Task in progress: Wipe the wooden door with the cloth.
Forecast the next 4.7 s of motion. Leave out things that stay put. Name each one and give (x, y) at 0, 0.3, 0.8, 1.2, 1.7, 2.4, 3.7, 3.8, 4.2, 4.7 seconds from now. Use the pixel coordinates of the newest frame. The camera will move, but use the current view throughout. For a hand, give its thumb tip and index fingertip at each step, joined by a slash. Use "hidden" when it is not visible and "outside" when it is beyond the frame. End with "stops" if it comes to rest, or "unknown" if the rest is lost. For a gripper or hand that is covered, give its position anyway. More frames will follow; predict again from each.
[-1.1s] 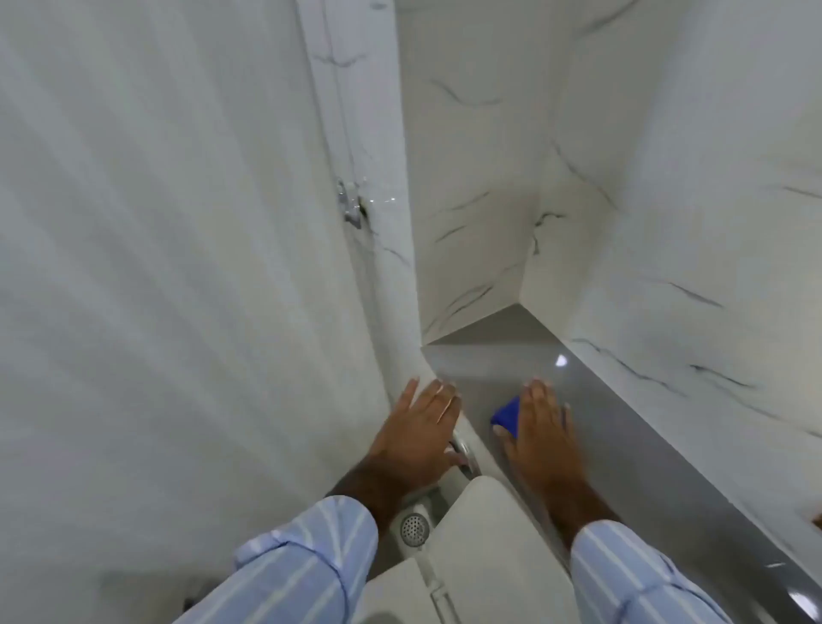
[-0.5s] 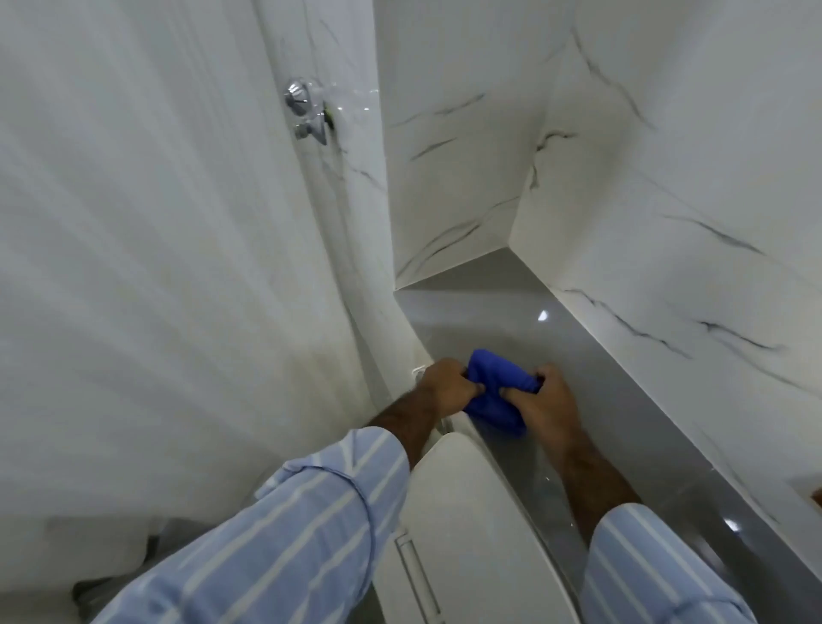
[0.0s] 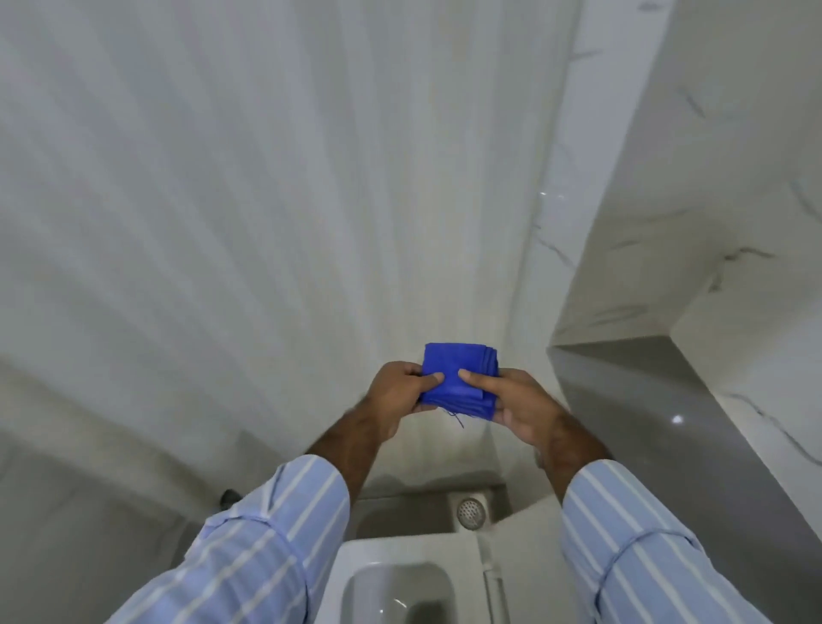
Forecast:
folded blue cloth: (460, 378) (258, 397) outside outside hidden hidden hidden hidden hidden hidden
left hand: (431, 377)/(428, 380) (236, 407)/(231, 416) outside unknown
right hand: (449, 375)/(450, 377) (254, 395)/(270, 392) outside outside unknown

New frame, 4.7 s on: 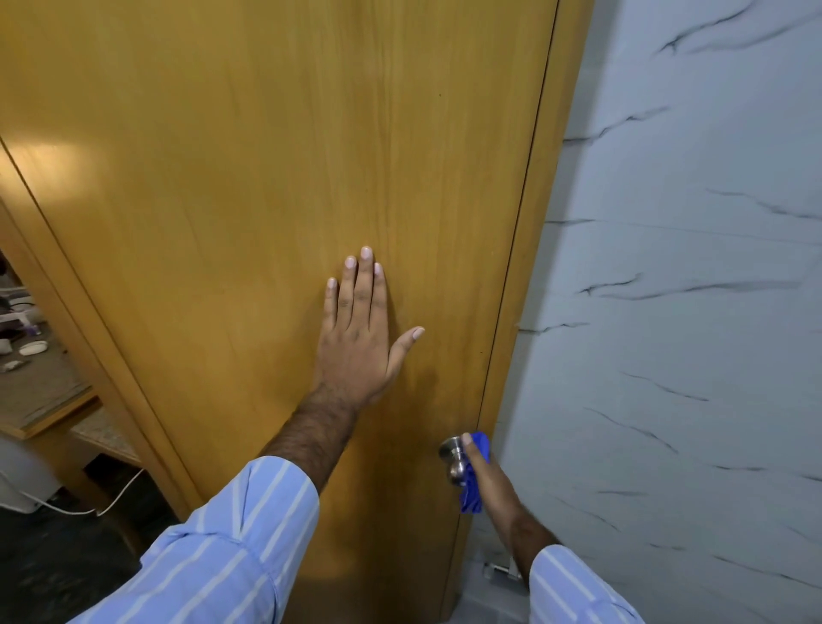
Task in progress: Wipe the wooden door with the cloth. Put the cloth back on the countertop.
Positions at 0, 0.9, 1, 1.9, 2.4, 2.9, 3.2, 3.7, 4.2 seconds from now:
folded blue cloth: (475, 473) (449, 466) (453, 461) (462, 461) (468, 458) (572, 523) outside hidden hidden
left hand: (413, 322)/(368, 265) (408, 322)/(368, 265) (408, 323)/(368, 265) (457, 449)/(436, 428) (450, 465)/(454, 473) (548, 514)/(550, 522) outside unknown
right hand: (463, 431)/(453, 451) (446, 502)/(422, 465) (445, 502)/(422, 464) (430, 507)/(467, 436) (456, 462)/(496, 432) (599, 513)/(605, 520) outside unknown

